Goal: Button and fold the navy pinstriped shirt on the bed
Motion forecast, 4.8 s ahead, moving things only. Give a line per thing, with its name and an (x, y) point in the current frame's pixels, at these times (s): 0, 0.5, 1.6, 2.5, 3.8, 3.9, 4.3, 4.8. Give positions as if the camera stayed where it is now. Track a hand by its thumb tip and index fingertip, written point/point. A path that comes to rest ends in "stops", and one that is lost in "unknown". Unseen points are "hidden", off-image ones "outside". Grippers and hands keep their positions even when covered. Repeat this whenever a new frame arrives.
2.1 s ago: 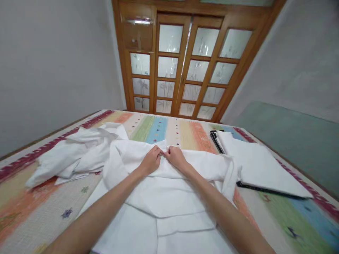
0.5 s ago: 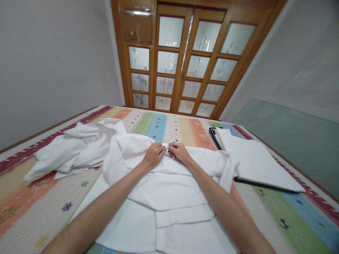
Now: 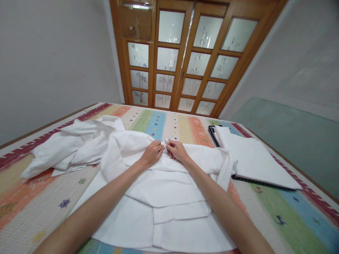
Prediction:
white button-up shirt: (160, 188) (161, 189) (161, 188) (160, 185) (158, 186) (158, 186) (157, 179) (157, 184)
left hand: (164, 148)/(163, 154) (165, 148)/(164, 151) (167, 149)/(166, 141) (156, 144)/(161, 134) (148, 151)/(151, 149) (148, 144)/(148, 143) (148, 124)/(151, 126) (156, 149)/(165, 146)
right hand: (166, 146)/(167, 150) (166, 148)/(168, 149) (167, 144)/(171, 149) (178, 145)/(180, 147) (177, 144)/(179, 147) (177, 143)/(179, 146) (187, 131)/(187, 134) (167, 150)/(160, 146)

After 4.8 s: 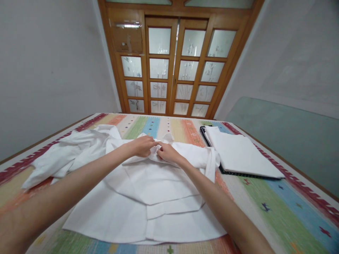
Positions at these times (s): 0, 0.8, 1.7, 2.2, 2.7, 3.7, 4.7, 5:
left hand: (148, 152)/(157, 149) (152, 161)/(153, 160) (155, 160)/(156, 162) (155, 159)/(156, 162) (155, 161)/(156, 162) stops
right hand: (159, 152)/(153, 148) (161, 158)/(162, 157) (157, 159)/(162, 159) (156, 160)/(161, 159) (156, 162)/(160, 160) stops

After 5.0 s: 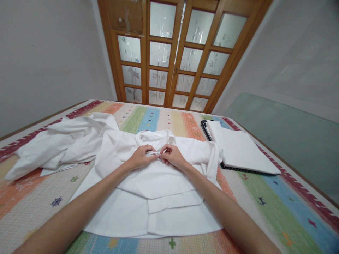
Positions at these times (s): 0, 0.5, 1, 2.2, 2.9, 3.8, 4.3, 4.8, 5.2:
white button-up shirt: (154, 181) (158, 179) (158, 178) (154, 174) stops
left hand: (158, 156)/(156, 156) (143, 127)/(140, 129) (157, 173)/(161, 160) (159, 147)/(166, 144) (162, 139)/(164, 141) (160, 139)/(161, 142) (155, 135)/(156, 138) (158, 144)/(161, 141) (162, 156)/(164, 156)
right hand: (158, 156)/(161, 154) (183, 129)/(185, 127) (169, 154)/(166, 154) (164, 141)/(164, 142) (165, 138)/(167, 144) (168, 139)/(169, 144) (158, 148)/(164, 154) (165, 153)/(166, 158) (165, 152)/(168, 158)

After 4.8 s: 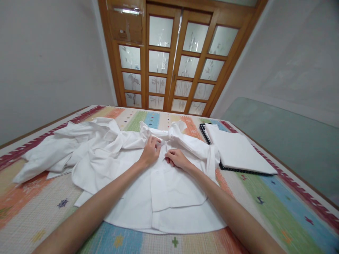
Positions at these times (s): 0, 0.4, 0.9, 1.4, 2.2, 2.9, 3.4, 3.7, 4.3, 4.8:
left hand: (160, 146)/(162, 144) (164, 158)/(166, 158) (164, 157)/(165, 161) (164, 159)/(166, 162) (164, 159)/(165, 161) (164, 159)/(165, 162) (164, 160)/(165, 163) (161, 154)/(161, 157) (156, 148)/(156, 151) (158, 148)/(157, 150)
right hand: (166, 155)/(168, 160) (166, 154)/(169, 160) (166, 158)/(170, 162) (167, 160)/(169, 164) (165, 159)/(169, 163) (165, 158)/(169, 161) (166, 160)/(169, 163) (169, 156)/(171, 159) (161, 172)/(164, 175) (165, 182)/(161, 175)

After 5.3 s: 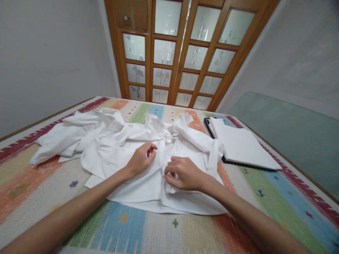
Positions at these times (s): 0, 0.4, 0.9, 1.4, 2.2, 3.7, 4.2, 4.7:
left hand: (154, 152)/(157, 151) (157, 167)/(156, 166) (160, 172)/(160, 171) (161, 170)/(163, 173) (161, 172)/(161, 176) (160, 170)/(163, 174) (161, 170)/(162, 174) (161, 169)/(164, 171)
right hand: (165, 178)/(168, 180) (164, 172)/(164, 173) (165, 171)/(165, 173) (164, 169)/(168, 174) (167, 173)/(167, 174) (165, 169)/(165, 172) stops

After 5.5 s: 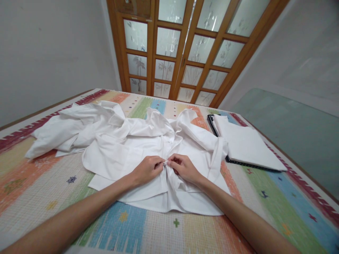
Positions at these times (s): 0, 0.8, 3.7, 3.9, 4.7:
white button-up shirt: (159, 159) (159, 159) (75, 128) (71, 128) (71, 128)
left hand: (163, 165)/(168, 167) (165, 168)/(164, 172) (81, 94)/(82, 89) unknown
right hand: (167, 162)/(168, 166) (168, 165)/(167, 168) (204, 149)/(201, 141) (218, 142)/(223, 137) (232, 145)/(230, 145)

